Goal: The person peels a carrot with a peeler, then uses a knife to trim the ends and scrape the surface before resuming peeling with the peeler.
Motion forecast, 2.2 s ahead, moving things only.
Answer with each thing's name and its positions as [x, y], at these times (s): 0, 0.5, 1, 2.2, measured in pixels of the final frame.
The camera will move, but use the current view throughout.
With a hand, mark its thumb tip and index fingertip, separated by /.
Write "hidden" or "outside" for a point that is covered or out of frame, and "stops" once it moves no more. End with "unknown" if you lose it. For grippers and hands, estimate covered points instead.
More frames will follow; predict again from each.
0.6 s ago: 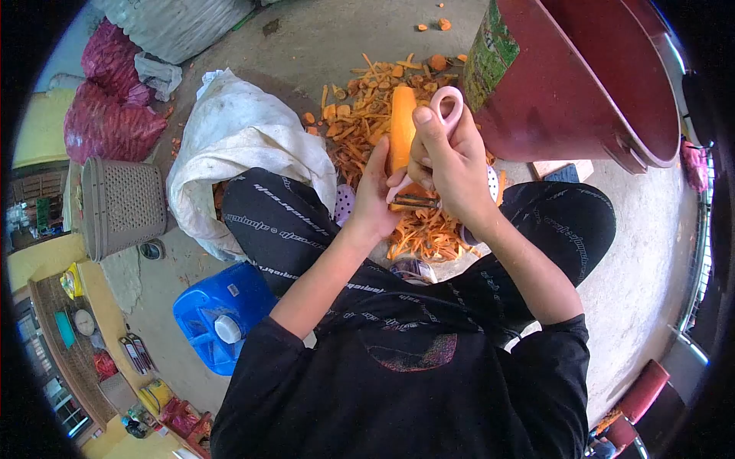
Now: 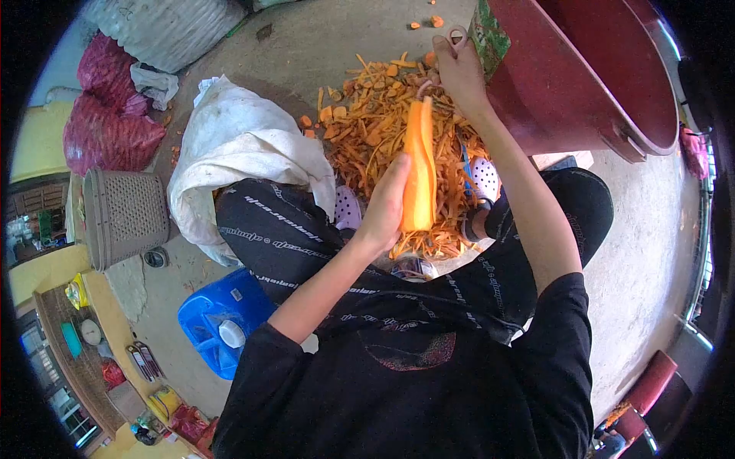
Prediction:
large orange carrot: [418, 170] [400, 157] [388, 144] [431, 180]
pink vegetable peeler: [444, 67] [463, 77] [427, 152] [448, 76]
left hand: [402, 158]/[424, 162] [380, 140]/[409, 141] [364, 142]/[399, 140] [409, 161]/[443, 170]
right hand: [435, 43]/[439, 46] [458, 52]/[457, 59] [434, 106]/[431, 115] [440, 46]/[443, 52]

